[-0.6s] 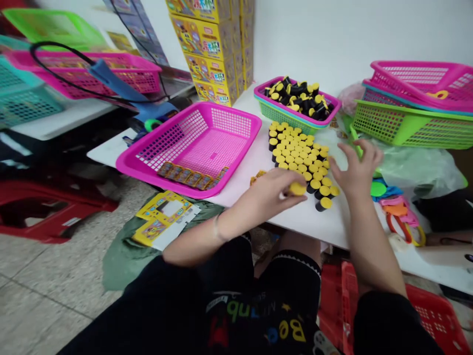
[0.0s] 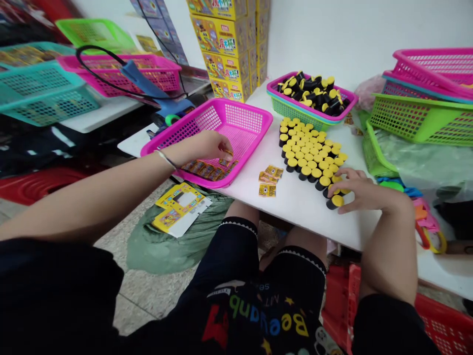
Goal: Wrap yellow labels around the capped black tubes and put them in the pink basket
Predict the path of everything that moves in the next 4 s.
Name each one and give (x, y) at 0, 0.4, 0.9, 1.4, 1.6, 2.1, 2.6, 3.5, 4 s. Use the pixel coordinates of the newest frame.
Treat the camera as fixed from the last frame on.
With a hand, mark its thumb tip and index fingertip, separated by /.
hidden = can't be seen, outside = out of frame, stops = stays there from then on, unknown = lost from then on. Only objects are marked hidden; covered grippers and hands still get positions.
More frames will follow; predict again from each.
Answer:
black tube with yellow cap: (336, 202) (329, 189) (331, 161) (326, 166) (327, 161) (341, 149) (341, 149) (334, 159) (321, 161)
yellow printed label: (268, 190) (268, 190) (266, 200) (268, 198) (273, 180) (312, 144) (320, 154) (325, 159) (318, 161)
left hand: (230, 160)/(228, 157) (235, 152)/(234, 144) (255, 214)/(271, 210) (259, 201)/(264, 207) (277, 188)/(284, 180) (316, 143)/(314, 142) (316, 147)/(310, 162) (326, 165)/(335, 151) (322, 164)/(324, 133)
right hand: (338, 212)/(331, 196) (331, 198)/(327, 185) (332, 167)/(335, 156) (326, 172)/(327, 160) (328, 167)/(329, 156) (338, 154)/(347, 145) (352, 146)/(346, 151) (336, 150)/(338, 169) (326, 162)/(327, 150)

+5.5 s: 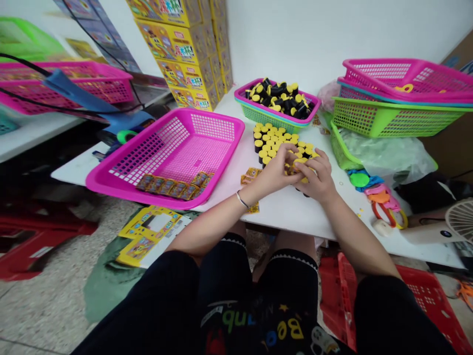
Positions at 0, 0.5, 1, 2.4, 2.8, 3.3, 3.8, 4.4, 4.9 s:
black tube with yellow cap: (295, 166) (190, 153) (190, 171) stops
black tube with yellow cap: hidden (311, 190) (311, 189) (324, 145) (311, 153) (310, 156) (300, 162) (300, 167) (290, 164)
yellow printed label: (292, 168) (189, 153) (190, 172) stops
yellow printed label: (252, 208) (252, 208) (252, 208) (296, 151) (296, 154) (298, 158) (293, 163) (291, 168) (288, 165)
left hand: (302, 175)/(299, 154) (198, 161)/(193, 155) (198, 171)/(195, 162) (297, 148)/(296, 153) (294, 153)/(299, 152) (292, 157)/(301, 151) (300, 171)/(304, 144) (300, 176)/(307, 157) (302, 161)/(288, 127)
right hand: (289, 178)/(289, 166) (306, 177)/(305, 172) (314, 197)/(304, 185) (323, 147)/(328, 135) (320, 150)/(315, 146) (311, 157)/(313, 150) (300, 171)/(305, 157) (303, 171)/(303, 162) (287, 177)/(290, 151)

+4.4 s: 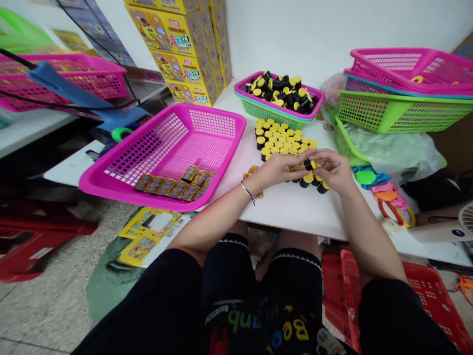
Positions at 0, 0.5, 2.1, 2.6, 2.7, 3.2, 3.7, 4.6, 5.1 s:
black tube with yellow cap: (306, 165) (296, 162) (294, 177) (291, 183) (214, 171) hidden hidden (177, 173) (177, 173)
black tube with yellow cap: hidden hidden hidden hidden hidden (324, 189) (325, 186) (302, 183) (307, 155)
yellow printed label: (297, 167) (294, 163) hidden (284, 185) (209, 174) hidden hidden (177, 173) (177, 173)
yellow printed label: hidden hidden hidden hidden (254, 192) (254, 192) (254, 192) (259, 214) (259, 191)
left hand: (306, 175)/(313, 154) (308, 159)/(292, 123) (305, 195)/(321, 156) (291, 196)/(292, 171) (228, 182)/(229, 161) unknown
right hand: (310, 169)/(309, 160) (293, 176)/(296, 149) (290, 189)/(289, 181) (292, 187)/(298, 182) (300, 175)/(296, 169) (310, 170)/(309, 171) (324, 194)/(330, 182) (306, 188)/(300, 178) (307, 160)/(306, 145)

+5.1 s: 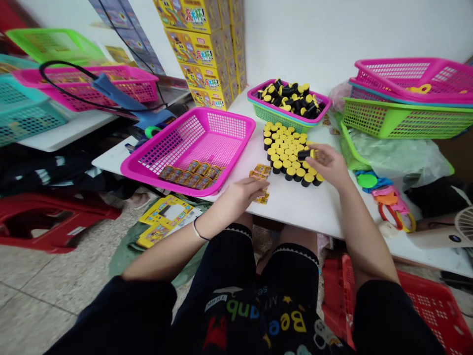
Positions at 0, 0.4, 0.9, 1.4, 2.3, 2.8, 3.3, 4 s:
black tube with yellow cap: (306, 155) (314, 138) (309, 141) (305, 149) (297, 153) (294, 150) (292, 155) (290, 158)
yellow printed label: (262, 185) (291, 135) (297, 147) (294, 150) (292, 156) (290, 152) (289, 159) hidden
left hand: (261, 190)/(269, 185) (294, 138)/(289, 144) (294, 145)/(295, 150) (290, 144)/(299, 141) (301, 164)/(303, 133) (302, 156)/(300, 130) (301, 167)/(304, 138) (303, 167)/(301, 134)
right hand: (306, 159)/(307, 146) (310, 142)/(317, 131) (316, 141)/(314, 141) (313, 147)/(310, 147) (297, 159)/(303, 150) (291, 165)/(295, 146) (288, 168)/(289, 155) (288, 169)/(285, 159)

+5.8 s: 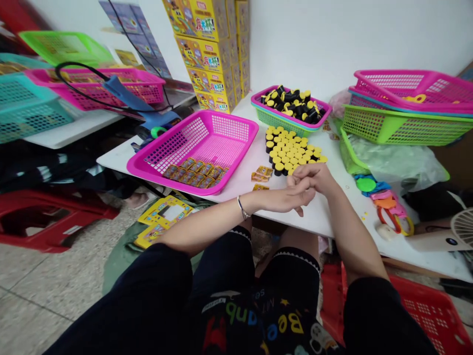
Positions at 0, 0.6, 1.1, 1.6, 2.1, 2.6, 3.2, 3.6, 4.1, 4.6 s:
black tube with yellow cap: hidden (321, 181) (326, 148) (320, 144) (311, 150) (309, 151) (301, 157) (296, 158) (294, 156) (291, 160)
yellow printed label: hidden (263, 200) (274, 194) (295, 147) (299, 154) (298, 153) (295, 159) (292, 160) (290, 156) (288, 161)
left hand: (319, 194)/(321, 197) (253, 213)/(260, 201) (275, 202)/(275, 195) (298, 146)/(292, 158) (293, 158)/(303, 148) (290, 154)/(302, 138) (303, 167)/(303, 137) (298, 167)/(302, 133) (301, 159)/(296, 129) (298, 168)/(301, 146)

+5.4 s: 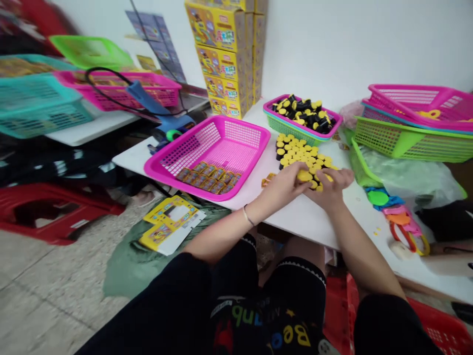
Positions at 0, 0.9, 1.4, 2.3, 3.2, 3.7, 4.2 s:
black tube with yellow cap: (303, 177) (193, 160) (194, 165) stops
black tube with yellow cap: hidden (317, 193) (319, 193) (320, 163) (332, 160) (331, 161) (322, 166)
yellow printed label: (299, 179) (193, 162) (194, 165) stops
yellow printed label: (272, 199) (272, 199) (270, 199) (278, 191) (315, 159) (316, 162) (308, 166)
left hand: (309, 185)/(307, 175) (213, 159)/(196, 160) (273, 216)/(277, 201) (284, 195)/(281, 197) (310, 161)/(313, 165) (312, 162)/(304, 177) (317, 173)/(316, 160)
right hand: (303, 183)/(309, 173) (307, 178)/(309, 177) (317, 198)/(320, 191) (317, 166)/(324, 161) (337, 157)/(334, 155) (334, 161)/(333, 155) (318, 173)/(324, 160)

